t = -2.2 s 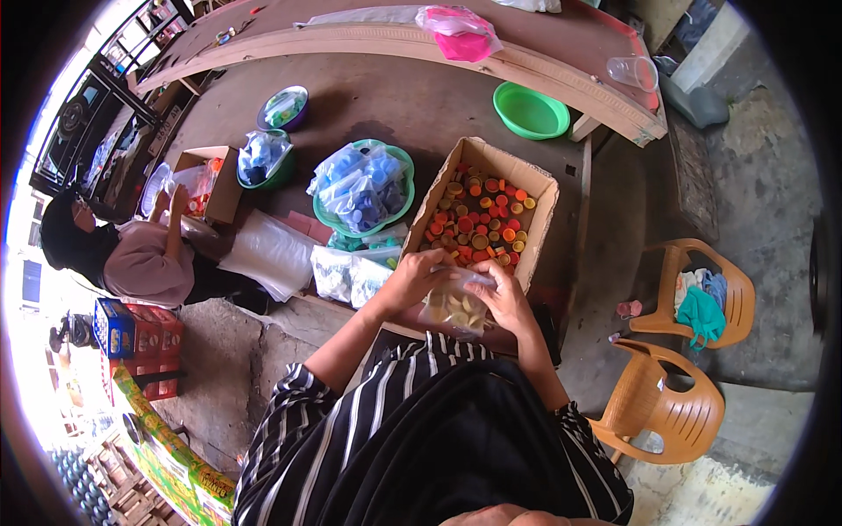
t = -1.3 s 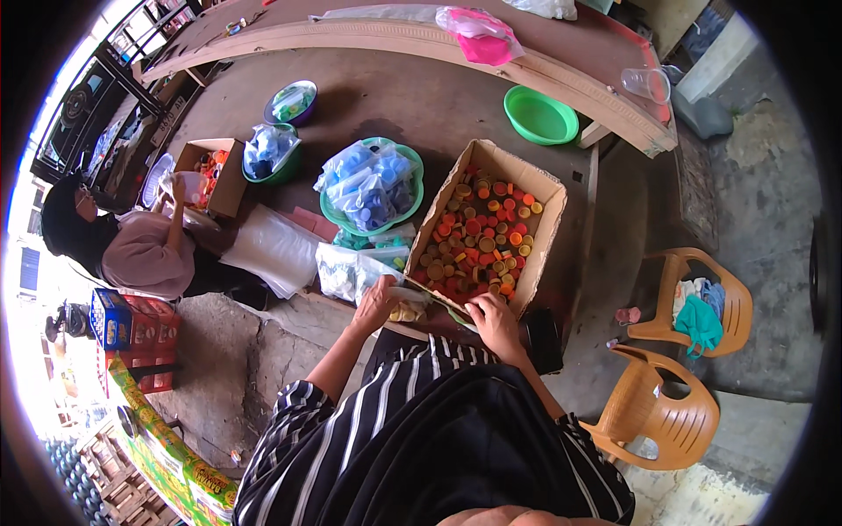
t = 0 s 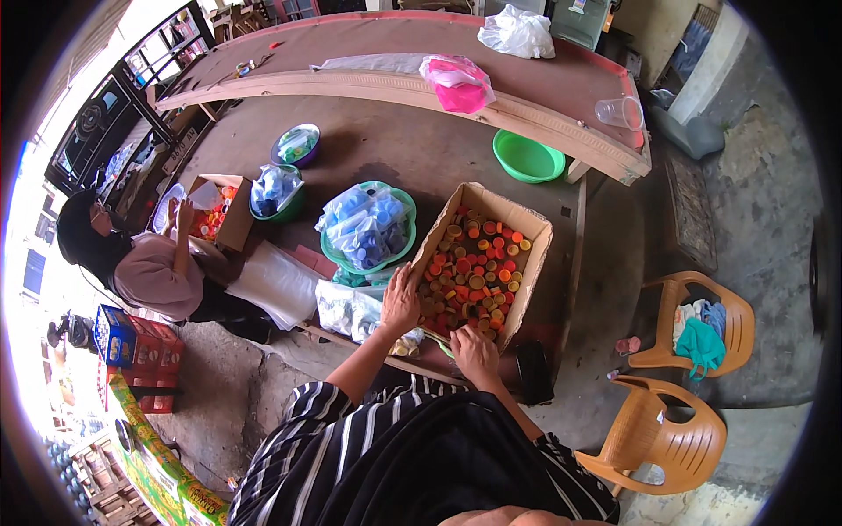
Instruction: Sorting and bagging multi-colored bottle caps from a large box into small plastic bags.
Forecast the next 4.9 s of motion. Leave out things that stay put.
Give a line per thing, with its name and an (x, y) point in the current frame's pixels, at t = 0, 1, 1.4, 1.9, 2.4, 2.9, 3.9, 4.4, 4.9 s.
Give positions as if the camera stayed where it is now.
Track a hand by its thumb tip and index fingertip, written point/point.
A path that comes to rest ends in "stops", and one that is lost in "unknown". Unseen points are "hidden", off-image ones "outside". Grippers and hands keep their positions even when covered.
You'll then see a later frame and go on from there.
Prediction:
clear zip bag for yellow caps: (276, 283) (276, 283) (276, 283) (276, 283) (282, 278) (246, 232) (263, 217) (303, 253) (303, 258)
left hand: (412, 292)/(414, 265) (415, 295)/(415, 265) (417, 293)/(416, 265) (306, 296)/(301, 281) (306, 293)/(303, 288) (259, 242)/(264, 241) (268, 224)/(280, 219) (339, 274)/(336, 269) (334, 273)/(336, 267)
right hand: (452, 333)/(459, 335) (454, 334)/(460, 335) (454, 333)/(460, 335) (460, 335)/(465, 340) (471, 332)/(477, 335) (435, 296)/(442, 291) (376, 272)/(374, 273) (358, 286)/(363, 285) (363, 282)/(369, 280)

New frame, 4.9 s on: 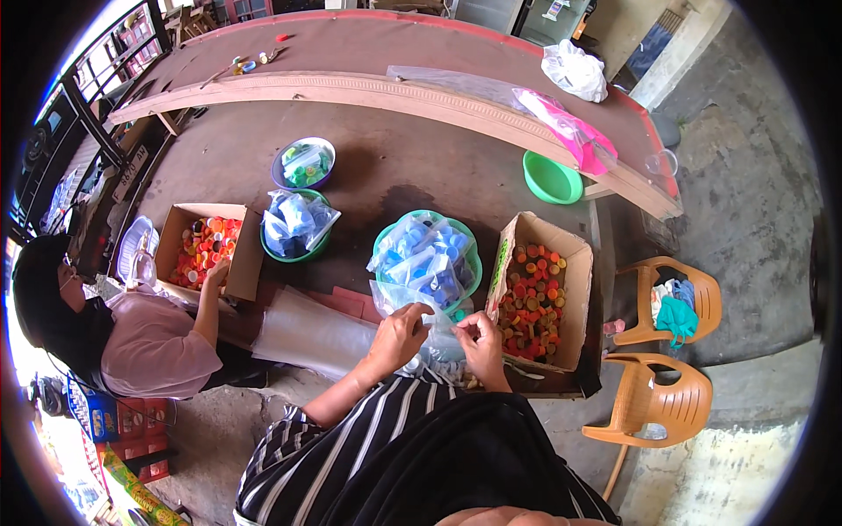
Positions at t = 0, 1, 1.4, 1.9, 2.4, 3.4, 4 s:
clear zip bag for yellow caps: (428, 322) (469, 324) (550, 315) (560, 314) (566, 309) (588, 326) (648, 314)
yellow bottle cap: hidden hidden hidden (526, 288) (509, 306) hidden hidden
left hand: (427, 324)/(427, 316) (450, 338)/(469, 314) (484, 317)/(502, 294) (506, 311)/(518, 287) (501, 304)/(514, 278) (503, 313)/(529, 286) (539, 307)/(569, 275)
right hand: (452, 326)/(460, 323) (486, 334)/(488, 317) (522, 299)/(522, 291) (528, 290)/(536, 281) (522, 293)/(521, 288) (510, 301)/(508, 295) (499, 299)/(498, 291)

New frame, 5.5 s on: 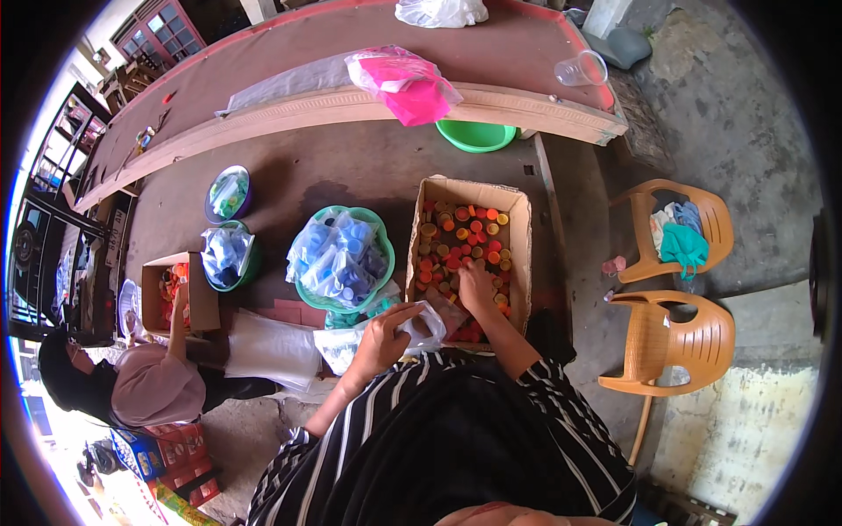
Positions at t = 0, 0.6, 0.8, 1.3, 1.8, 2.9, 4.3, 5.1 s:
clear zip bag for yellow caps: (426, 323) (417, 330) (418, 326) (428, 314) (425, 311) (437, 297) (449, 274) (455, 280)
yellow bottle cap: (503, 218) (503, 218) (503, 218) (503, 218) (503, 218) (503, 218) hidden (488, 251)
left hand: (398, 332)/(421, 303) (393, 334)/(416, 302) (392, 332)/(411, 298) (407, 320)/(426, 289) (403, 319)/(422, 286) (420, 301)/(435, 273) (436, 280)/(444, 251) (439, 283)/(456, 253)
right hand: (464, 277)/(461, 267) (447, 269)/(452, 257) (445, 275)/(452, 262) (460, 263)/(462, 253) (453, 265)/(451, 259) (461, 266)/(462, 262) (493, 227)/(493, 222) (496, 257)/(497, 245)

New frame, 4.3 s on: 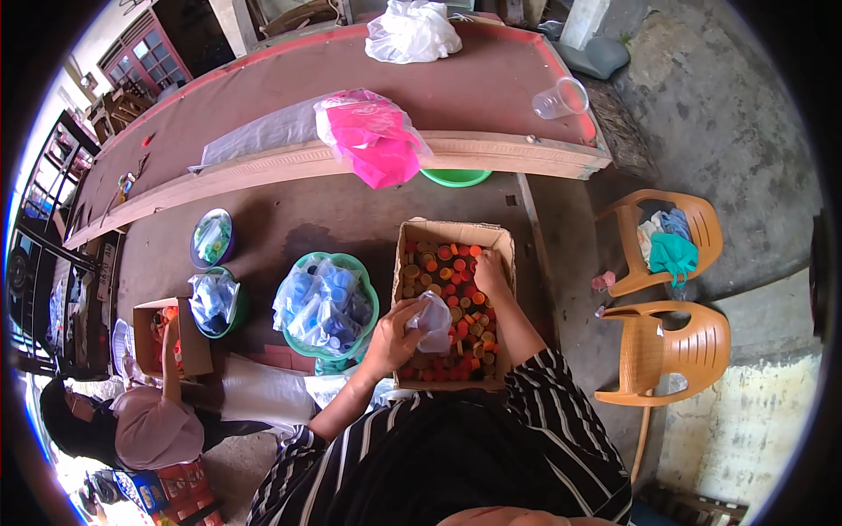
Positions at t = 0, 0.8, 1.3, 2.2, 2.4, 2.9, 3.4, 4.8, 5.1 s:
clear zip bag for yellow caps: (430, 322) (437, 328) (416, 349) (421, 353) (419, 350) (415, 353) (426, 347) (415, 347) (418, 343)
left hand: (418, 329)/(424, 299) (421, 332)/(436, 301) (390, 354)/(409, 324) (402, 357)/(417, 325) (400, 354)/(415, 321) (392, 358)/(408, 326) (406, 353)/(422, 321) (390, 353)/(408, 323) (395, 350)/(412, 319)
right hand: (475, 261)/(475, 256) (477, 301)/(477, 290) (479, 295)/(474, 289) (447, 330)/(449, 318) (451, 318)/(449, 301) (484, 316)/(487, 309) (461, 314)/(459, 303) (456, 309)/(455, 308) (457, 302)/(459, 298)

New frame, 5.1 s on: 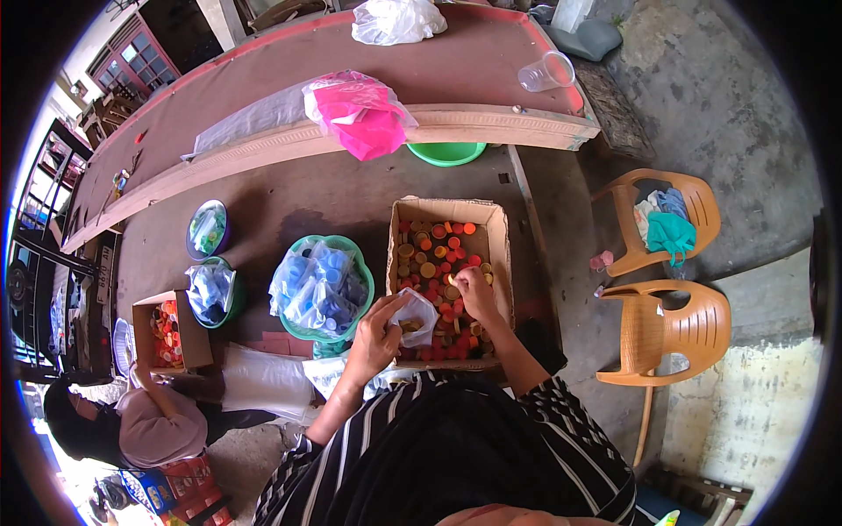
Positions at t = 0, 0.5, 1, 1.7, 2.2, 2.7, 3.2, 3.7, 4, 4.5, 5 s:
right hand: (454, 280)/(455, 275) (468, 269)/(466, 266) (474, 285)/(476, 280) (473, 284)/(472, 278) (474, 284)/(469, 278) (451, 275)/(447, 269) (472, 295)/(472, 288) (444, 295)/(441, 284) (471, 313)/(475, 312) (474, 297)/(469, 297) (444, 329)/(450, 324)

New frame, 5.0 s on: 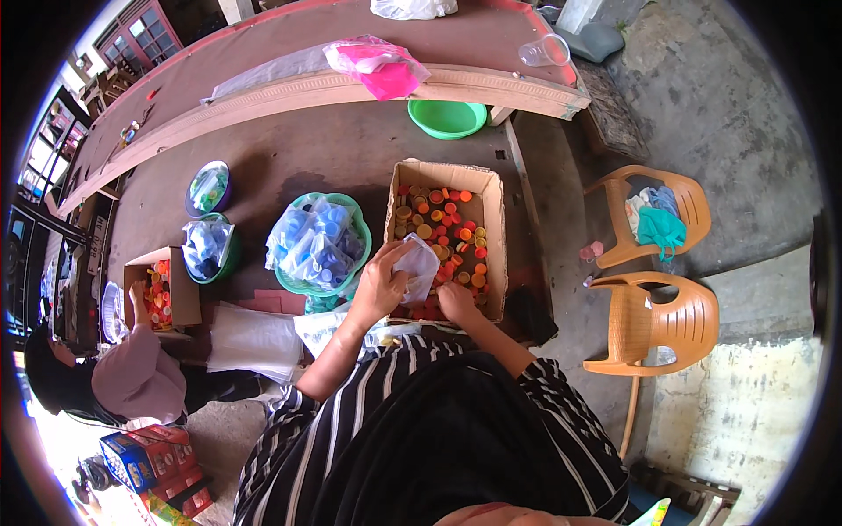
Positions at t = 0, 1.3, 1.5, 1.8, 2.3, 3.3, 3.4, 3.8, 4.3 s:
yellow bottle cap: hidden hidden (459, 255) (415, 254) hidden hidden hidden hidden hidden
right hand: (436, 295)/(442, 291) (467, 278)/(466, 274) (463, 251)/(460, 248) (440, 248)/(439, 235) (472, 303)/(473, 301) (444, 235)/(440, 226) (456, 218)/(452, 212) (468, 236)/(470, 236) (466, 241)/(465, 229)

